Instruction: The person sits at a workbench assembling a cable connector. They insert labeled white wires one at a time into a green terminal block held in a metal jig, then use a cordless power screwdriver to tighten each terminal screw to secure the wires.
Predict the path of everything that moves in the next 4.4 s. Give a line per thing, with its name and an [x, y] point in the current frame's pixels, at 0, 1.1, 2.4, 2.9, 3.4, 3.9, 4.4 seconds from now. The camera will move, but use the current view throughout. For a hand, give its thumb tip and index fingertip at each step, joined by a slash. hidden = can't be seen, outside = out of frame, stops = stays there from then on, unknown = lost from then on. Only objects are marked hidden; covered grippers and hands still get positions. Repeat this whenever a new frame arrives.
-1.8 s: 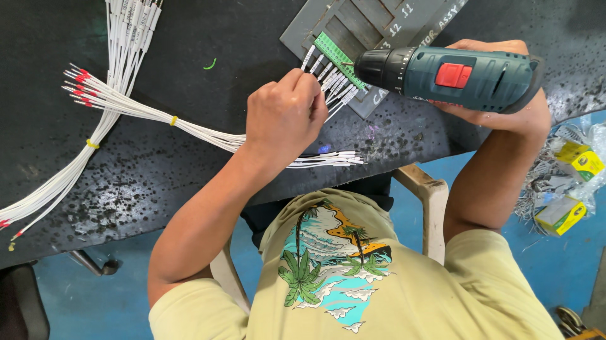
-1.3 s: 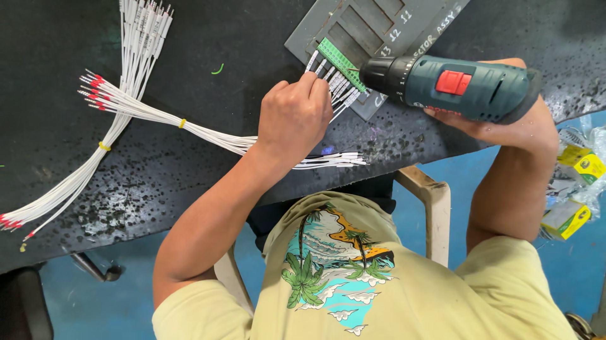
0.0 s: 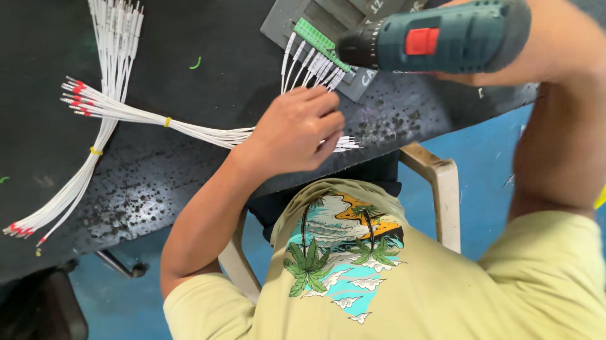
teal Bosch cordless screwdriver: [431, 42] [438, 45] [442, 50] [436, 58] [452, 66] [449, 66] [421, 52]
left hand: [336, 135]/[328, 128] [345, 103]/[339, 98] [317, 90]/[306, 98] [322, 89]/[312, 96] stops
right hand: [438, 75]/[437, 45] [433, 77]/[430, 52] [425, 77]/[425, 43] [426, 86]/[432, 64] [437, 101]/[436, 76] [438, 105]/[443, 78] [464, 81]/[442, 46]

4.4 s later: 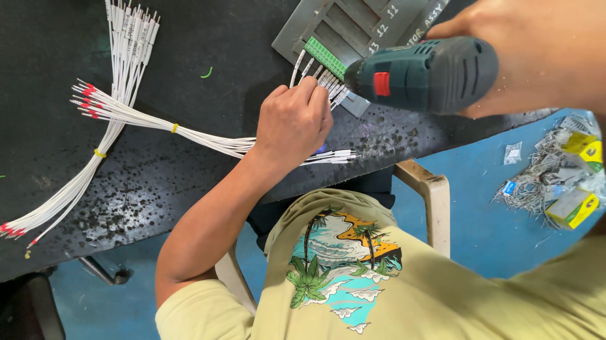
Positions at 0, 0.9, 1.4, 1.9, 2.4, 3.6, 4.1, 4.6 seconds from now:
teal Bosch cordless screwdriver: [421, 76] [417, 72] [451, 76] [453, 80] [450, 85] [451, 89] [453, 94] [455, 96]
left hand: [324, 105]/[318, 108] [326, 104]/[319, 106] [335, 152]/[324, 144] [333, 154]/[327, 149] [332, 110]/[332, 107] [312, 96]/[309, 102] [307, 93]/[297, 98] [307, 92]/[296, 98]
right hand: [461, 105]/[441, 71] [464, 99]/[438, 69] [454, 109]/[443, 80] [441, 102]/[436, 69] [439, 102]/[433, 67] [440, 104]/[435, 71] [444, 103]/[437, 73] [446, 103]/[438, 71]

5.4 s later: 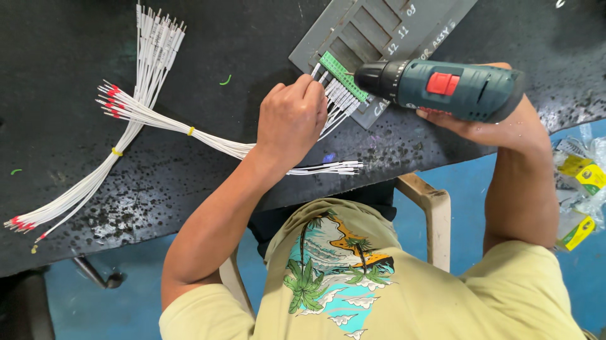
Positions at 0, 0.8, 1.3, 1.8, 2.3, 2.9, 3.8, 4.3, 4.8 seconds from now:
teal Bosch cordless screwdriver: [440, 87] [432, 74] [409, 72] [441, 78] [434, 92] [437, 89] [436, 91] [441, 92] [445, 92]
left hand: [323, 100]/[315, 103] [319, 102]/[314, 110] [314, 106]/[315, 107] [342, 138]/[332, 133] [341, 167]/[335, 161] [339, 111]/[331, 111] [337, 111]/[334, 108] [315, 98]/[305, 101] [310, 98]/[302, 103]
right hand: [424, 118]/[430, 98] [439, 108]/[434, 74] [459, 105]/[429, 71] [438, 113]/[438, 88] [425, 112]/[428, 88] [427, 112]/[429, 84] [421, 111]/[426, 80] [426, 113]/[429, 81] [428, 113]/[432, 82]

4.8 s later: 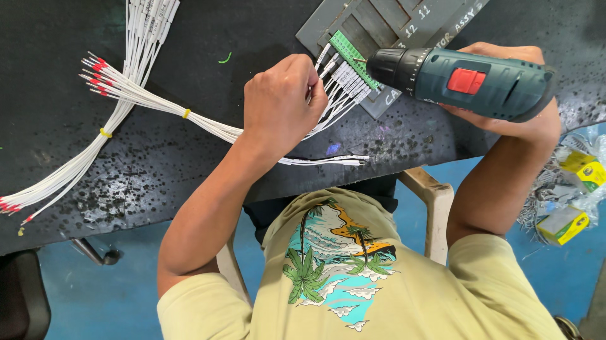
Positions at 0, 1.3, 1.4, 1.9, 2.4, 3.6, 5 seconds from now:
teal Bosch cordless screwdriver: [463, 81] [460, 81] [460, 82] [454, 71] [431, 57] [451, 54] [455, 59]
left hand: [316, 81]/[307, 86] [325, 76]/[316, 81] [326, 75]/[317, 79] [329, 76]/[318, 81] [326, 78]/[317, 83] [344, 123]/[342, 112] [342, 97]/[340, 87]
right hand: [443, 103]/[449, 69] [441, 105]/[449, 74] [442, 107]/[451, 84] [430, 102]/[441, 83] [477, 89]/[460, 46] [432, 94]/[439, 61] [431, 97]/[442, 68]

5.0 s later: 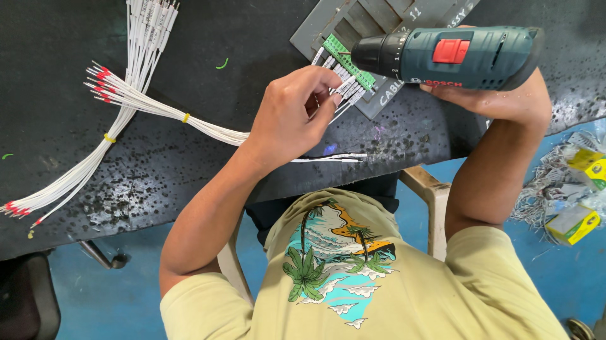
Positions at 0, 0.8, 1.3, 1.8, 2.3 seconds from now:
left hand: [336, 97]/[334, 87] [311, 78]/[300, 83] [313, 74]/[303, 80] [316, 71]/[308, 74] [318, 72]/[307, 74]

